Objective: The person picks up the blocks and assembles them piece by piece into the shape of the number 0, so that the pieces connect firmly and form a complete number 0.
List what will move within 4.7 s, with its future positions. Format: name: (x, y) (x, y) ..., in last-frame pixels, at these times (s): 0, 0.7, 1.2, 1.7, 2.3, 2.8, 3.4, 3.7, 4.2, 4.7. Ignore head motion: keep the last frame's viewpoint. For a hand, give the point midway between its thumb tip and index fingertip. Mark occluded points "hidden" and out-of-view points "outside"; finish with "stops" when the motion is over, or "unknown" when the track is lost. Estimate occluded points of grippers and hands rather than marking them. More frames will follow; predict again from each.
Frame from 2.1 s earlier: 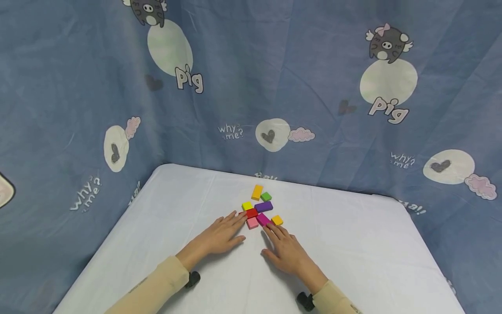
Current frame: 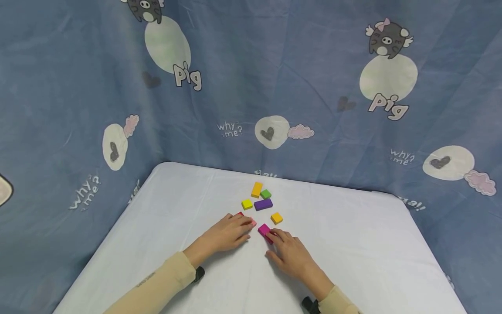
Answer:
magenta rectangular block: (266, 232) (267, 237) (266, 238) (265, 244) (261, 253) (260, 257) (259, 259) (257, 261) stops
pink square block: (253, 223) (251, 226) (248, 234) (244, 237) (244, 240) (243, 243) (243, 246) (244, 246) (244, 249) (240, 254)
left hand: (245, 230) (245, 227) (241, 230) (236, 233) (236, 234) (236, 238) (237, 239) (238, 240) (238, 244) (235, 247)
right hand: (259, 242) (262, 238) (263, 239) (263, 242) (259, 250) (259, 253) (257, 256) (256, 257) stops

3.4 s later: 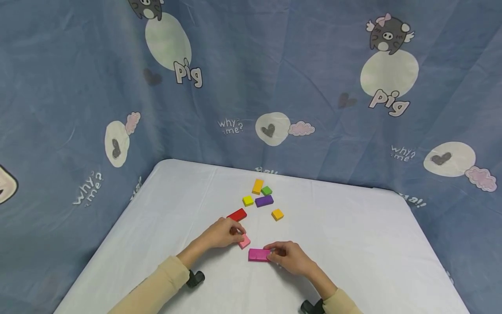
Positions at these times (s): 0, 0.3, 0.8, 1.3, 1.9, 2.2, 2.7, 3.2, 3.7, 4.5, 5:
pink square block: (244, 242) (245, 242) (245, 245) (241, 249) stops
left hand: (238, 235) (239, 236) (239, 240) (235, 243) (235, 246) (235, 246) (235, 246) (236, 246) (232, 246) (242, 276) (241, 277)
right hand: (258, 252) (257, 253) (255, 255) (255, 256) (255, 257) (255, 257) (255, 258) (255, 258) (263, 243) (268, 227) (268, 226)

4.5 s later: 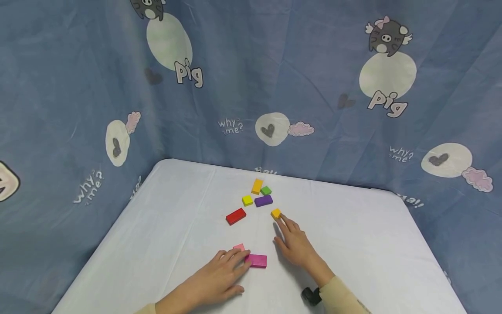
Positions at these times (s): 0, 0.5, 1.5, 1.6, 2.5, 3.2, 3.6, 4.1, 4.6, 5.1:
orange-yellow square block: (276, 214) (277, 214) (276, 223) (276, 223) (278, 230) (278, 235) (279, 238) (278, 242) (277, 244) (275, 247)
right hand: (267, 227) (267, 226) (268, 223) (268, 223) (270, 226) (270, 230) (270, 234) (269, 237) (268, 239) (266, 243)

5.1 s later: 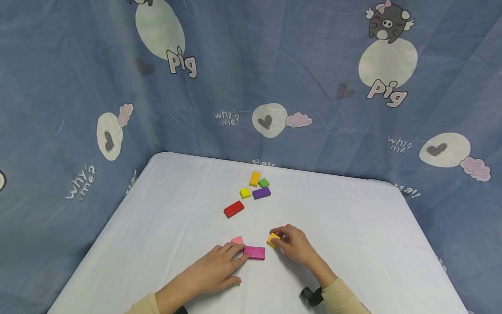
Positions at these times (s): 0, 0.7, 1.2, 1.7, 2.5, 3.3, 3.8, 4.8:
right hand: (264, 236) (261, 241) (261, 241) (261, 240) (262, 239) (258, 267) stops

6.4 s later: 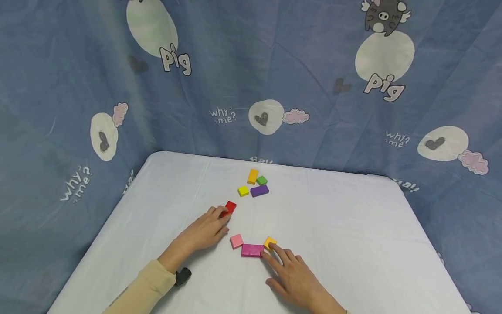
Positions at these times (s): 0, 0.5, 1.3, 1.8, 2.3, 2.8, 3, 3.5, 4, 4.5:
red rectangular block: (228, 209) (229, 211) (231, 220) (234, 222) stops
left hand: (223, 222) (220, 205) (227, 214) (231, 218) (233, 219) (233, 219) (233, 219) (228, 221) (228, 250) (233, 261)

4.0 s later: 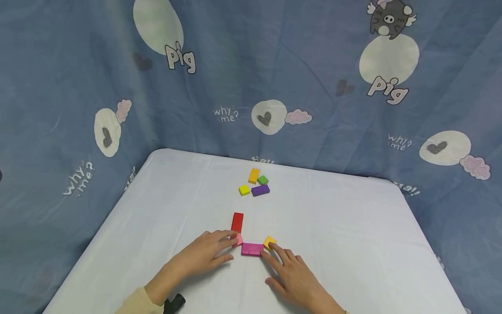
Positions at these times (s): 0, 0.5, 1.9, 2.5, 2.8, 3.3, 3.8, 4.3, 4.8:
dark purple rectangular block: (260, 190) (260, 190) (260, 190) (260, 191) (263, 192) (265, 194) (266, 198) (267, 201) (267, 207)
left hand: (229, 249) (234, 260) stops
right hand: (255, 264) (255, 264) (264, 209) (256, 199) (258, 200) (260, 203) (259, 203) (260, 204) (260, 209)

